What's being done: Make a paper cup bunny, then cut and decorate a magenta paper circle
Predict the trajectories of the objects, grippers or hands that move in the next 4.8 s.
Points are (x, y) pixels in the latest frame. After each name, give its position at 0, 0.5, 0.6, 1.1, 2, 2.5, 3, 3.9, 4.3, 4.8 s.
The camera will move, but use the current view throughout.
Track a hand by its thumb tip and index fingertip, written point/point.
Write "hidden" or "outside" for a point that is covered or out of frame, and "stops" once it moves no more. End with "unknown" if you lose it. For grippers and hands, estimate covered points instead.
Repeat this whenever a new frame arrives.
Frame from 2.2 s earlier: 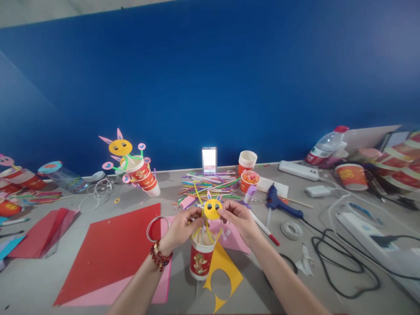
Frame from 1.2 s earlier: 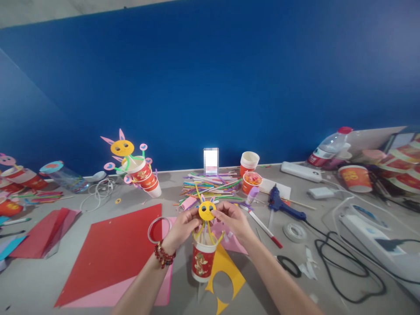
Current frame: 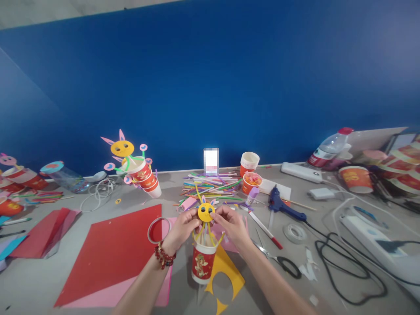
red paper cup with straw arms: (203, 262) (204, 262) (204, 261) (203, 263) (204, 242) (204, 247) (206, 245) stops
small yellow paper bunny head: (206, 213) (206, 213) (206, 213) (205, 213) (194, 205) (194, 205) (196, 204) stops
left hand: (203, 222)/(209, 219) (204, 221)/(210, 218) (207, 219)/(210, 215) (210, 218)/(210, 214) (199, 205)/(199, 203) (197, 202)/(200, 199) (201, 200)/(201, 199) (200, 195)/(200, 196) (208, 204)/(207, 199) (209, 210)/(210, 208)
right hand: (212, 213)/(215, 219) (212, 213)/(215, 219) (211, 213)/(215, 219) (211, 215)/(214, 219) (207, 245)/(206, 206) (208, 247)/(202, 212) (210, 247)/(205, 209) stops

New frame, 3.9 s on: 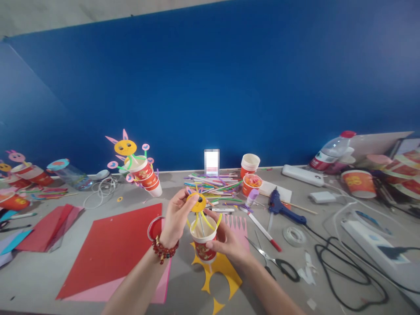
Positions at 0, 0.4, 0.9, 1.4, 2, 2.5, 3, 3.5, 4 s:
left hand: (199, 194)/(199, 196) (206, 203)/(206, 198) (207, 209)/(209, 207) (206, 207)/(208, 208) (201, 203)/(205, 199) (201, 203)/(203, 199) (201, 198)/(200, 197) (204, 203)/(201, 197) (185, 205)/(188, 192)

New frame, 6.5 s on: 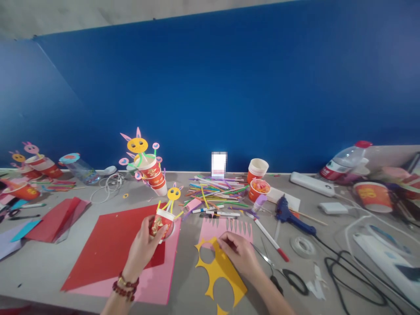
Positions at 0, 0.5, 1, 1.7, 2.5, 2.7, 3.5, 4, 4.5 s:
small folded pink paper piece: (194, 205) (194, 205) (197, 203) (218, 235) (219, 237) (216, 243) (208, 232) stops
black-handled scissors: (275, 268) (275, 268) (275, 268) (275, 268) (275, 268) (275, 268) (275, 268) (287, 280) (240, 280)
left hand: (164, 226)/(157, 219) (170, 213)/(163, 200) (191, 205)/(197, 198) (212, 237)/(217, 224) (216, 235)/(213, 247) (216, 236)/(213, 244) (216, 233)/(212, 240) (213, 231)/(208, 238) (212, 229)/(208, 236)
right hand: (220, 240)/(221, 249) (222, 238)/(224, 247) (225, 237)/(227, 248) (221, 237)/(219, 236) (221, 245)/(227, 252) (220, 252)/(227, 259) (286, 283)/(287, 274) (297, 294)/(300, 300) (237, 297)/(251, 299)

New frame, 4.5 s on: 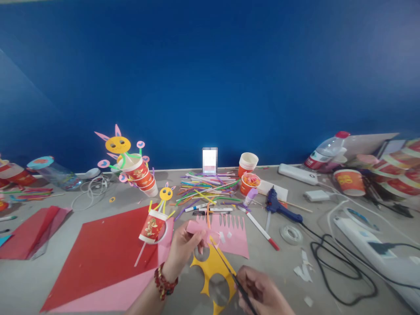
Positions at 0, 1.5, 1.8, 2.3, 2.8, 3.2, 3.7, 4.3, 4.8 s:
black-handled scissors: (234, 276) (220, 260) (221, 258) (222, 258) (223, 261) stops
left hand: (205, 229)/(201, 236) (207, 231)/(204, 237) (205, 229)/(203, 236) (205, 227)/(203, 232) (204, 228)/(204, 231) (203, 227)/(204, 226) (207, 233)/(207, 243) (211, 238)/(207, 250) (209, 239)/(205, 252)
right hand: (232, 294)/(246, 293) (218, 263)/(225, 270) (218, 264)/(227, 270) (218, 265)/(233, 269) (220, 270)/(233, 273) stops

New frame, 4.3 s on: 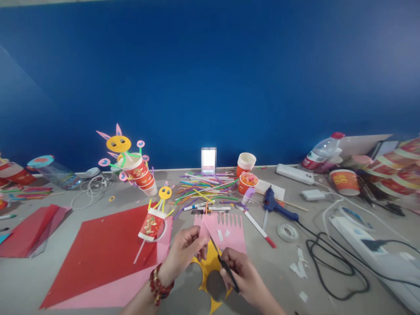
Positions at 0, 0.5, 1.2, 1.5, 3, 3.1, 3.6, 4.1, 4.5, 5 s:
left hand: (209, 235)/(205, 247) (208, 236)/(204, 249) (202, 232)/(200, 244) (201, 232)/(197, 244) (205, 234)/(200, 247) (205, 233)/(198, 246) (202, 231)/(197, 242) (199, 230)/(196, 240) (198, 229)/(195, 239) (201, 234)/(196, 242)

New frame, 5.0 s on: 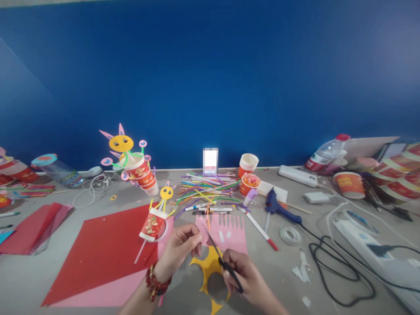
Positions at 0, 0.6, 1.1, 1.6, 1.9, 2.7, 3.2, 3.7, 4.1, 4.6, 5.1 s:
black-handled scissors: (221, 260) (221, 261) (221, 261) (220, 261) (220, 261) (221, 260) (221, 261) (222, 262) (222, 264) (224, 265) (237, 249)
right hand: (220, 269)/(232, 273) (221, 270)/(233, 274) (221, 269)/(232, 274) (218, 271)/(228, 275) (217, 272)/(228, 274) (219, 269)/(231, 273) (218, 269)/(231, 274) (220, 269)/(232, 274) (222, 271)/(233, 276) (222, 275)/(235, 277) (236, 258)/(247, 263)

